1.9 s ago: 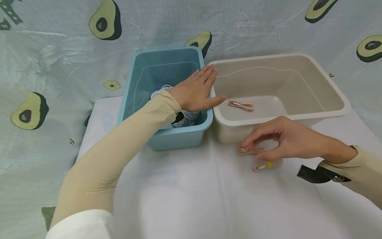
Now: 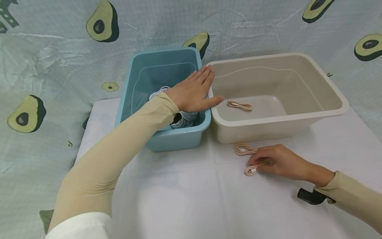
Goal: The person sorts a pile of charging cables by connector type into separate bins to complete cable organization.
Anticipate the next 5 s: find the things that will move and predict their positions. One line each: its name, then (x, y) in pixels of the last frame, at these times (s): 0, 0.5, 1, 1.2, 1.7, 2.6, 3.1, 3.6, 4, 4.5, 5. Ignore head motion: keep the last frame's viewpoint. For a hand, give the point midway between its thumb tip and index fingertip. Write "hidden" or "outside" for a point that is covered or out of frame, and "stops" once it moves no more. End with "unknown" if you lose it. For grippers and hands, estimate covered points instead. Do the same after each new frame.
coiled pink cable with yellow tie: (258, 169) (257, 168) (256, 167) (255, 166) (252, 163) (248, 143) (254, 112) (252, 87) (249, 75) (245, 71) (245, 70)
right hand: (249, 168) (249, 171) (249, 171) (248, 169) (244, 167) (239, 149) (246, 116) (249, 89) (247, 78) (243, 71) (242, 71)

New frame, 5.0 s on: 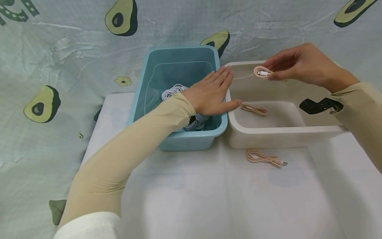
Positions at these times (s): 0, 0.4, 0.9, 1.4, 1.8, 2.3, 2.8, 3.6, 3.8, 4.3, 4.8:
coiled pink cable with yellow tie: (267, 73) (269, 74) (258, 103) stops
right hand: (264, 74) (265, 74) (266, 73) (265, 74) (267, 79) (269, 92) (267, 117) (261, 168) (257, 171) (255, 169) (259, 162)

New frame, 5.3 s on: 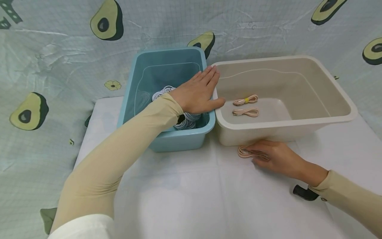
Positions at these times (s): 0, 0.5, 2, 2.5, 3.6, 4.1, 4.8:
loosely coiled pink charging cable: (254, 153) (254, 153) (248, 162) (247, 164) (246, 157) (247, 140) hidden
right hand: (248, 155) (248, 154) (241, 161) (240, 163) (236, 158) (240, 140) unknown

